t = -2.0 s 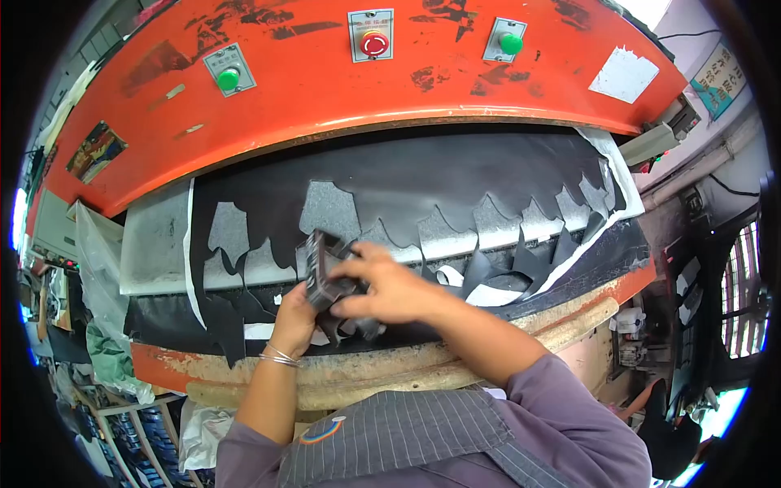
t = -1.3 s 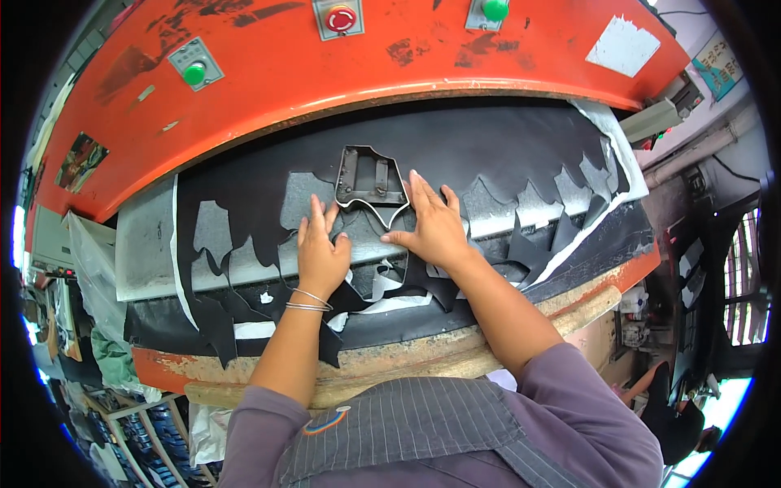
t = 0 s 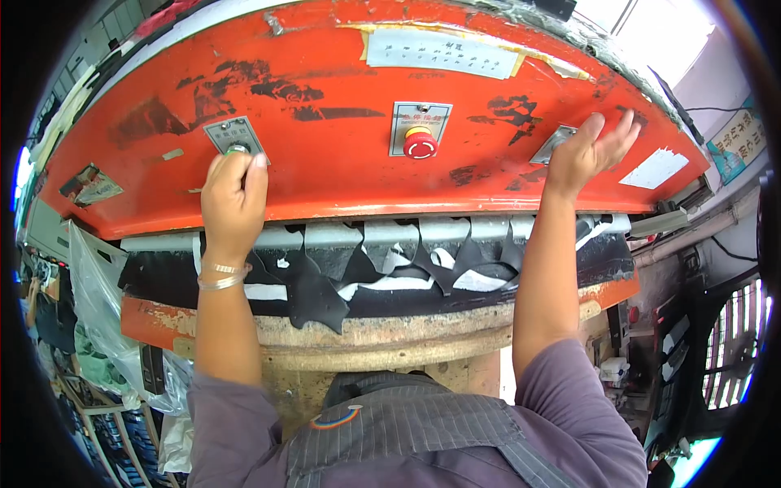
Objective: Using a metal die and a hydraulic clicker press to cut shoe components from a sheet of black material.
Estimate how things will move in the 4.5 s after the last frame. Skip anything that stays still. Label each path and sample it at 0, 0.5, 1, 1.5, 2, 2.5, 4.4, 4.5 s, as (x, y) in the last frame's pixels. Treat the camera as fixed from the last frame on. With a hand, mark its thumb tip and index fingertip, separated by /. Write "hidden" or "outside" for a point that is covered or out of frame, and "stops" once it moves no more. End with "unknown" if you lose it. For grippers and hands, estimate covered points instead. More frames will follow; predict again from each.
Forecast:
angular metal cutting die: (400, 186) (400, 184) (400, 181) (419, 202) (448, 170) (448, 176) hidden hidden
sliding press table with wooden handle: (384, 344) (397, 340) (427, 333) (473, 300) (473, 300) (473, 300) (446, 336) (445, 331)
cut shoe piece with pale backing: hidden hidden hidden (446, 235) (462, 308) stops
left hand: (265, 158)/(256, 180) (386, 347)/(384, 346) (373, 307)/(376, 311) (379, 209)/(397, 216) (409, 270)/(385, 239) (416, 219)/(397, 178) (450, 329)/(438, 329) (449, 329)/(437, 330)
right hand: (595, 116)/(628, 114) (408, 363)/(405, 340) (383, 229)/(404, 191) (422, 242)/(412, 218) (444, 209)/(455, 168) (449, 227)/(472, 171) (475, 339)/(474, 323) (478, 341)/(476, 324)

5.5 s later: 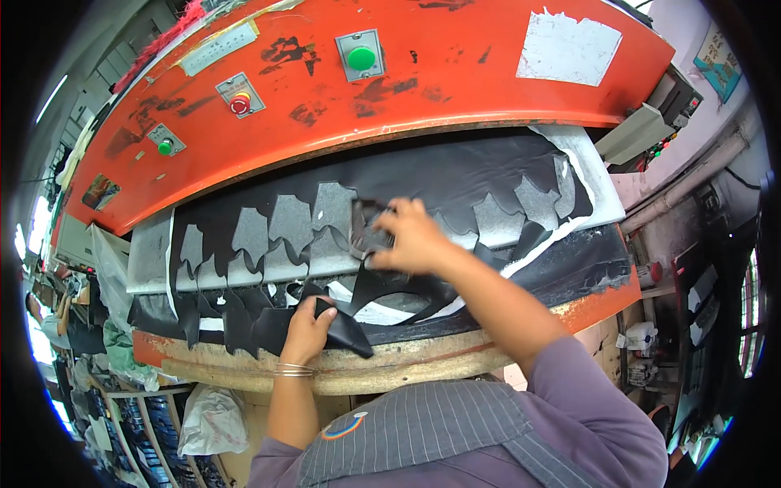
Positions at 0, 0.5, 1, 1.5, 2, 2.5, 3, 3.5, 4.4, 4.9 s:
angular metal cutting die: (370, 228) (390, 187) (392, 191) (392, 195) (393, 199) (394, 203) (386, 213) (442, 183) (451, 181) (449, 184)
sliding press table with wooden handle: (366, 370) (366, 370) (354, 372) (322, 376) (363, 358) (367, 371) (381, 375) (381, 375) (381, 375) (378, 370)
cut shoe piece with pale backing: hidden hidden hidden hidden hidden hidden hidden (444, 318) (411, 308) (411, 308)
left hand: (331, 307)/(322, 292) (369, 235)/(343, 202) (377, 244)/(352, 209) (129, 208)/(139, 219) (396, 357)/(391, 352) (378, 354)/(378, 345) (339, 210)/(367, 209) (434, 310)/(417, 298) (422, 233)/(400, 190) (422, 236)/(400, 190)
right hand: (375, 262)/(377, 228) (403, 238)/(426, 185) (411, 243)/(433, 192) (377, 126)/(404, 106) (414, 364)/(410, 346) (395, 304)/(403, 265) (388, 251)/(389, 219) (436, 213)/(445, 177) (454, 239)/(488, 178) (454, 238)/(486, 182)

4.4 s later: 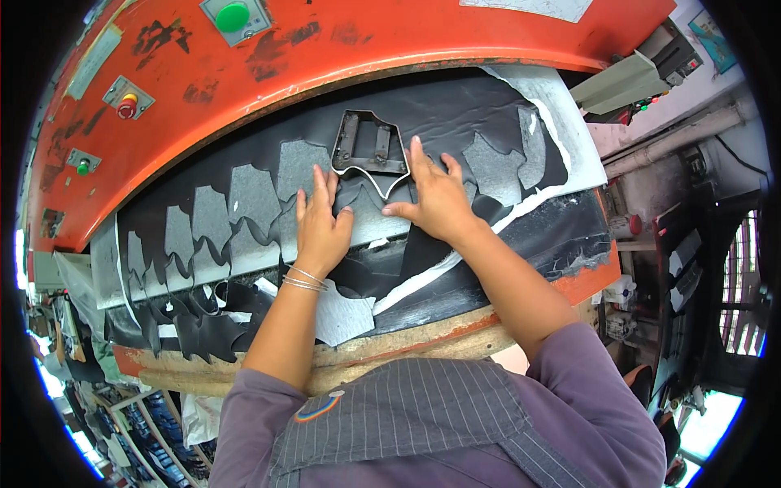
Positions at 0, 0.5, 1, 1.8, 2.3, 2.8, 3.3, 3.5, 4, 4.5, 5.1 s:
angular metal cutting die: (370, 149) (367, 152) (370, 161) hidden hidden (363, 158) (387, 204) (421, 139) (432, 121) (435, 114) (434, 138)
sliding press table with wooden handle: (327, 368) (319, 368) (314, 368) (240, 397) (295, 363) (338, 366) stops
cut black shoe piece: hidden hidden hidden hidden hidden hidden (416, 258) (428, 311) (416, 302) stops
left hand: (346, 211)/(314, 165) (347, 214)/(314, 165) (351, 217)/(317, 166) (102, 275)/(115, 285) (345, 378)/(330, 355) (326, 307)/(330, 292) (363, 227)/(372, 217) (403, 288)/(402, 263) (401, 179)/(365, 135) (400, 176)/(371, 129) (295, 192)/(256, 159)
right hand: (385, 216)/(422, 137) (385, 215)/(420, 143) (392, 216)/(423, 143) (259, 246)/(277, 216) (386, 357)/(375, 343) (352, 198)/(370, 152) (396, 242)/(389, 204) (419, 173)/(420, 135) (437, 189)/(476, 111) (436, 176)/(476, 110) (454, 193)/(497, 125)

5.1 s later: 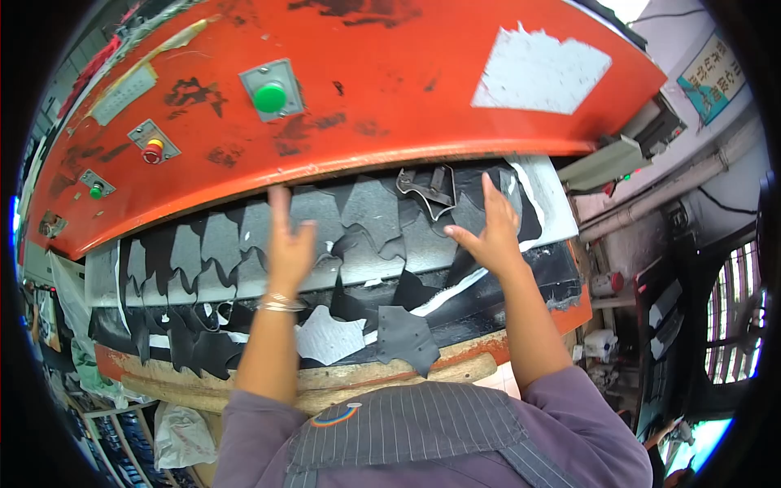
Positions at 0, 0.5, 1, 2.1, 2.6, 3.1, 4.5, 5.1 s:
angular metal cutting die: (427, 189) hidden hidden (439, 242) (467, 304) hidden (499, 340) (499, 340)
sliding press table with wooden handle: (311, 388) (311, 388) (296, 346) (246, 409) stops
cut black shoe piece: (405, 338) (405, 338) (405, 338) (405, 338) (405, 338) (418, 362) (270, 392) hidden
stack of cut shoe pieces: hidden hidden hidden hidden (378, 360) (375, 377) (151, 346) (145, 373)
left hand: (304, 225)/(273, 191) (90, 251)/(78, 242) (340, 354)/(338, 343) (405, 225)/(433, 233) (370, 364)/(344, 324) (358, 377)/(320, 354) (161, 359)/(157, 356) (159, 387)/(147, 375)
right hand: (441, 236)/(480, 179) (223, 158)/(248, 123) (375, 355)/(374, 335) (455, 276)/(441, 256) (494, 330)/(481, 307) (445, 374)/(420, 338) (278, 388)/(264, 354) (228, 383)/(212, 357)

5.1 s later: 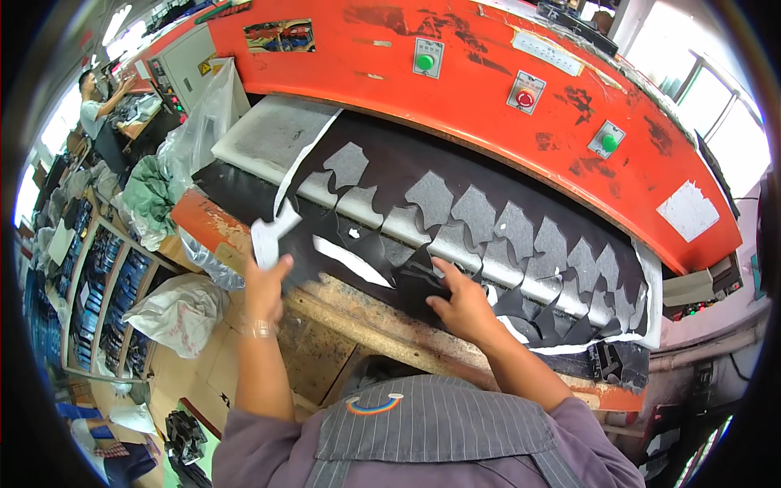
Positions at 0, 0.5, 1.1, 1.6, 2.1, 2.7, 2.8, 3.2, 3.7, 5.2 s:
large black material sheet: (476, 177) (476, 177) (476, 177) (476, 177) (476, 177) (473, 188) (472, 192) (468, 201) (460, 217) (489, 222)
stack of cut shoe pieces: (278, 238) (363, 347) outside hidden outside hidden hidden hidden hidden hidden
left hand: (287, 262)/(270, 241) (359, 360)/(350, 342) outside unknown
right hand: (429, 300)/(431, 269) (394, 390)/(371, 371) (477, 358)/(456, 346) (483, 348)/(464, 333) (508, 321)/(497, 299) (555, 259)/(578, 243) (555, 260)/(578, 249) (560, 246)/(569, 251) (555, 295)/(570, 296) (613, 305)/(613, 314)

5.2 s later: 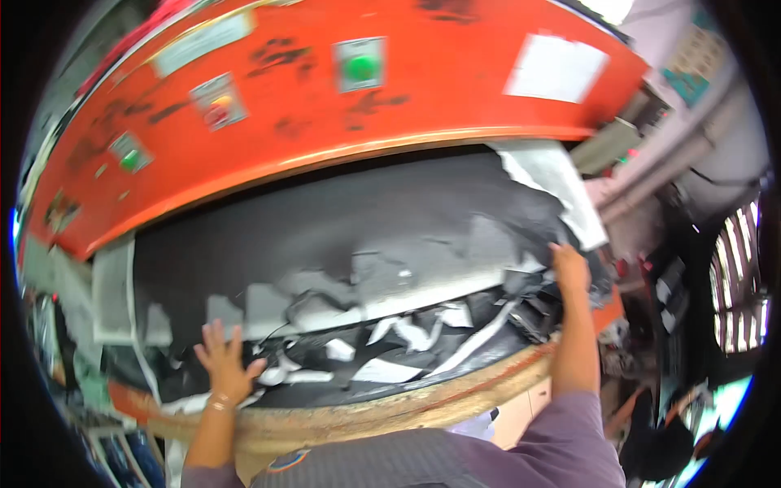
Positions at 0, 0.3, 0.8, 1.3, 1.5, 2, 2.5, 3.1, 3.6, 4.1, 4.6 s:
angular metal cutting die: (532, 317) (564, 322) (607, 335) (247, 403) (239, 404) (230, 406) stops
half-moon metal cutting die: hidden hidden hidden hidden hidden (126, 56) outside (131, 303) (136, 307) (134, 312) (130, 334)
large black material sheet: (354, 238) (313, 249) (313, 249) (313, 249) (313, 249) (296, 272) (301, 271) (276, 272) (251, 280) (217, 293) (160, 349)
left hand: (251, 363)/(227, 332) (327, 435)/(300, 393) (180, 343)/(176, 327) (178, 385)/(174, 365) (159, 367)/(160, 352) (149, 277)/(154, 278) (164, 266)/(162, 267) (162, 259)/(162, 261) (159, 256)/(162, 258) (150, 264)/(149, 258) (154, 357)/(158, 352)
right hand: (543, 246)/(550, 251) (577, 311)/(584, 304) (634, 336)/(636, 334) (260, 376)/(249, 372) (240, 380)/(240, 370) (189, 24)/outside outside (148, 296)/(163, 272) (178, 327)/(171, 305) (173, 332)/(167, 311) (198, 322)/(191, 281)

